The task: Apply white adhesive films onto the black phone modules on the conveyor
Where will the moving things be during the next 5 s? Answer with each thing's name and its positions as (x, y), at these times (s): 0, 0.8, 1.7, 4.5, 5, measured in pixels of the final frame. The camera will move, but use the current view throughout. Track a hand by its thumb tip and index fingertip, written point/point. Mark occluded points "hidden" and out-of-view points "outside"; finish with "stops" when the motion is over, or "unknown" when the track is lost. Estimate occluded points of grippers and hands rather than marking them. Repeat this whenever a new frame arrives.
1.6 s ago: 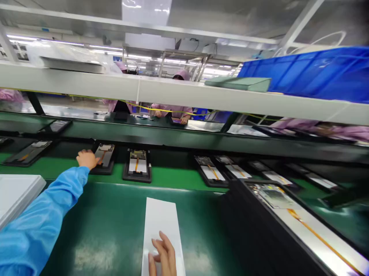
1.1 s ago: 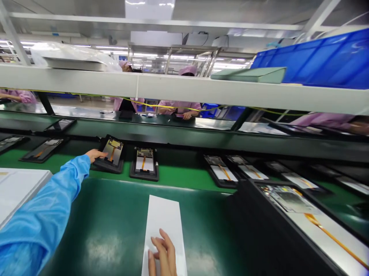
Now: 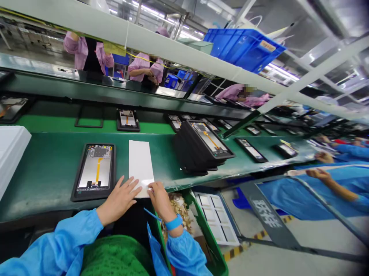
flat silver-white battery: hidden hidden outside hidden (102, 197)
small gray adhesive film: (149, 189) (138, 179) (94, 153) hidden hidden
left hand: (133, 199)/(142, 190) (130, 198)/(138, 187) (84, 166)/(94, 158) unknown
right hand: (151, 191)/(148, 188) (143, 178)/(144, 179) (97, 153)/(97, 150) unknown

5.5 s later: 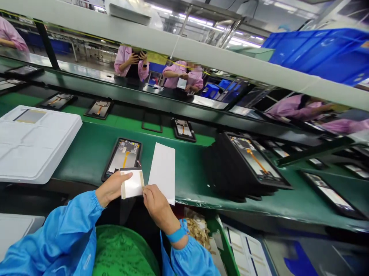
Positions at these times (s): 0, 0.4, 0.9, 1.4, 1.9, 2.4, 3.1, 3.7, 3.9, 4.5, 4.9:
flat silver-white battery: (132, 183) (137, 185) (139, 184) (152, 205) (143, 197) (111, 183) (121, 163) (125, 159) (125, 159) (124, 160) (124, 163)
tan adhesive backing strip: (142, 180) (157, 176) (139, 188) hidden hidden hidden hidden hidden hidden hidden hidden
tan adhesive backing strip: (123, 186) (126, 188) (131, 192) hidden hidden hidden hidden hidden hidden hidden hidden
left hand: (136, 174)/(139, 174) (136, 172)/(142, 169) (137, 168)/(145, 169) (147, 178)/(166, 194) (144, 180)/(145, 174) (103, 171)/(103, 171) (118, 151)/(118, 151) (123, 150)/(123, 150) (123, 150)/(123, 150) (122, 150)/(123, 150) (118, 155)/(114, 148)
right hand: (146, 194)/(142, 195) (163, 186)/(159, 183) (134, 200)/(130, 201) (208, 245)/(205, 245) (141, 209)/(145, 187) (122, 179)/(122, 168) (134, 148)/(133, 146) (142, 153)/(141, 152) (139, 157)/(137, 155) (132, 166)/(129, 161) (133, 168)/(136, 159)

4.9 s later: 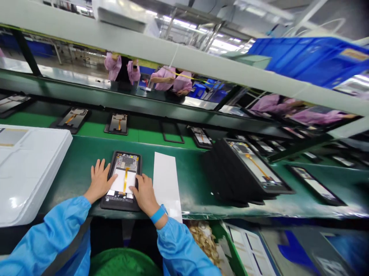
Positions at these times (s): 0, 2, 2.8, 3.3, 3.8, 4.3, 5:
black tablet module with orange flex cable: (123, 180) (172, 132) stops
black tablet module with orange flex cable: (118, 123) (138, 123) (128, 179) stops
flat silver-white battery: (122, 182) (172, 134) stops
small gray adhesive film: hidden hidden hidden (172, 209) (171, 193) (127, 166) (125, 164)
left hand: (115, 173)/(110, 164) (139, 119)/(135, 120) (158, 216)/(168, 207) (164, 216)/(169, 203) (167, 220)/(169, 200) (118, 185)/(125, 178) (124, 178)/(127, 170)
right hand: (133, 187)/(135, 175) (180, 184)/(177, 178) (174, 217)/(170, 211) (175, 214)/(170, 207) (176, 191)/(176, 192) (128, 166)/(128, 163) (128, 165)/(127, 163)

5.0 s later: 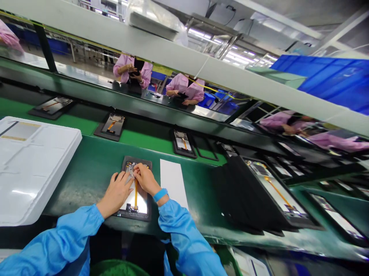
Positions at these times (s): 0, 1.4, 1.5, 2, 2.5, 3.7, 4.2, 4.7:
flat silver-white battery: hidden (24, 129) (47, 156) (138, 221) (153, 234) (171, 253) (157, 234) (107, 205)
tan adhesive backing strip: hidden (39, 120) (66, 153) (151, 219) (204, 219) hidden hidden hidden
left hand: (131, 188)/(134, 179) (16, 126)/(13, 128) (37, 148)/(40, 147) (137, 208)/(137, 200) (150, 219)/(152, 208) (166, 228)/(171, 223) (148, 234)/(145, 214) (101, 203)/(101, 194)
right hand: (135, 173)/(134, 171) (145, 209)/(141, 203) (142, 214)/(137, 209) (159, 243)/(152, 241) (205, 235)/(202, 232) outside (164, 247)/(157, 222) (136, 193)/(132, 187)

